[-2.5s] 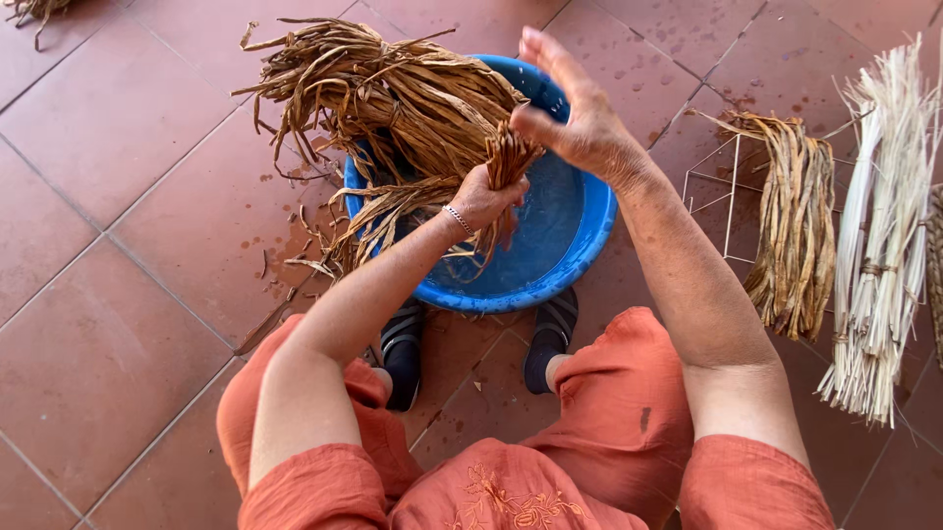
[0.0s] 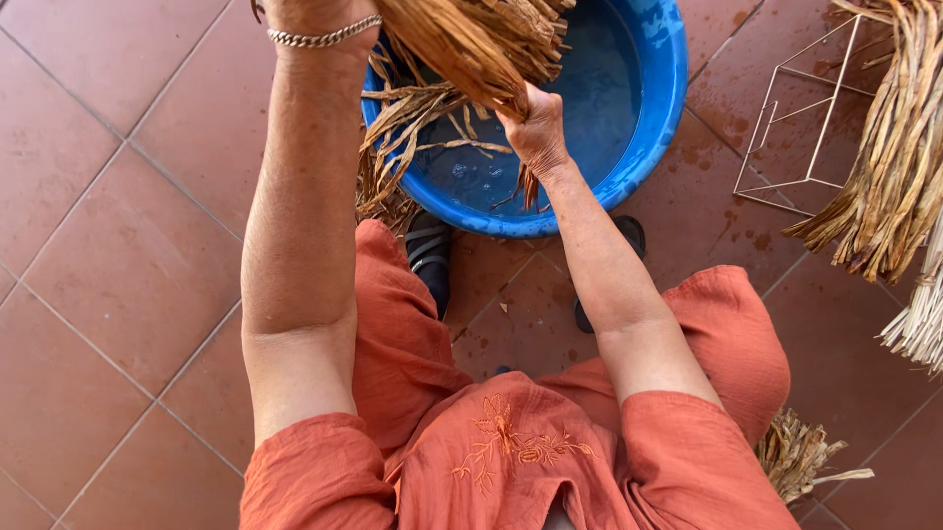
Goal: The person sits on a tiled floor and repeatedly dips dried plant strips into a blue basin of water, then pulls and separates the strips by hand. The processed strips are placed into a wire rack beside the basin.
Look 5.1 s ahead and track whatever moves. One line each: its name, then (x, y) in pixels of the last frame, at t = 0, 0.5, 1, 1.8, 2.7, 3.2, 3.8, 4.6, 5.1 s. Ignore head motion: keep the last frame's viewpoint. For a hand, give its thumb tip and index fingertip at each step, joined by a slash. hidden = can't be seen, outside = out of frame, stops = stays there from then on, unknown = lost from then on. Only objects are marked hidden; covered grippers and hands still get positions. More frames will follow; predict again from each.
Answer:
bunch of brown plant strips: (454, 49) (453, 69) (379, 40) (348, 43) (801, 15) outside (869, 235) stops
right hand: (493, 99)/(494, 86) (507, 128)/(511, 126) (509, 144)/(520, 140) (490, 197)/(504, 130) outside outside (860, 247)/(841, 232) (750, 177)/(741, 179) (539, 146)/(547, 144)

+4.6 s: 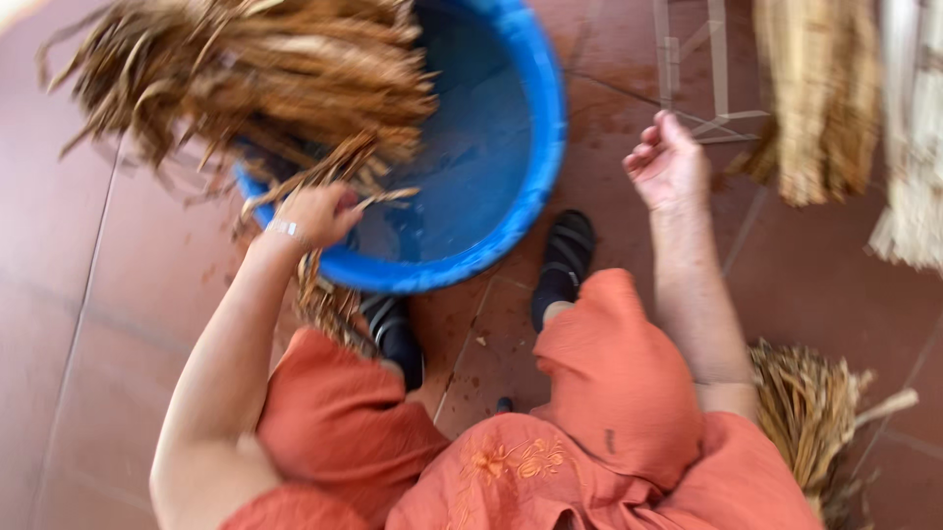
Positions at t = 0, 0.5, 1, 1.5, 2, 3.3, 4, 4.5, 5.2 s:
single dried plant strip: hidden (401, 192) (449, 211) (462, 194) (483, 192) (444, 259) (524, 223) (538, 199) (460, 255)
single dried plant strip: hidden hidden hidden hidden hidden (420, 175) (479, 209) (495, 201) (455, 235)
left hand: (358, 214)/(352, 200) (385, 205)/(387, 193) (452, 214)/(445, 212) (460, 195)/(469, 195) (454, 222)/(456, 229) (422, 181)/(422, 182) (456, 231)/(457, 238) (438, 258)/(437, 257) (414, 182)/(415, 179)
right hand: (672, 115)/(663, 119) (448, 164)/(457, 158) (444, 173)/(440, 178) (462, 154)/(453, 171) (596, 28)/(567, 42) (435, 159)/(427, 162) (554, 88)/(536, 98) outside (442, 163)/(445, 159)

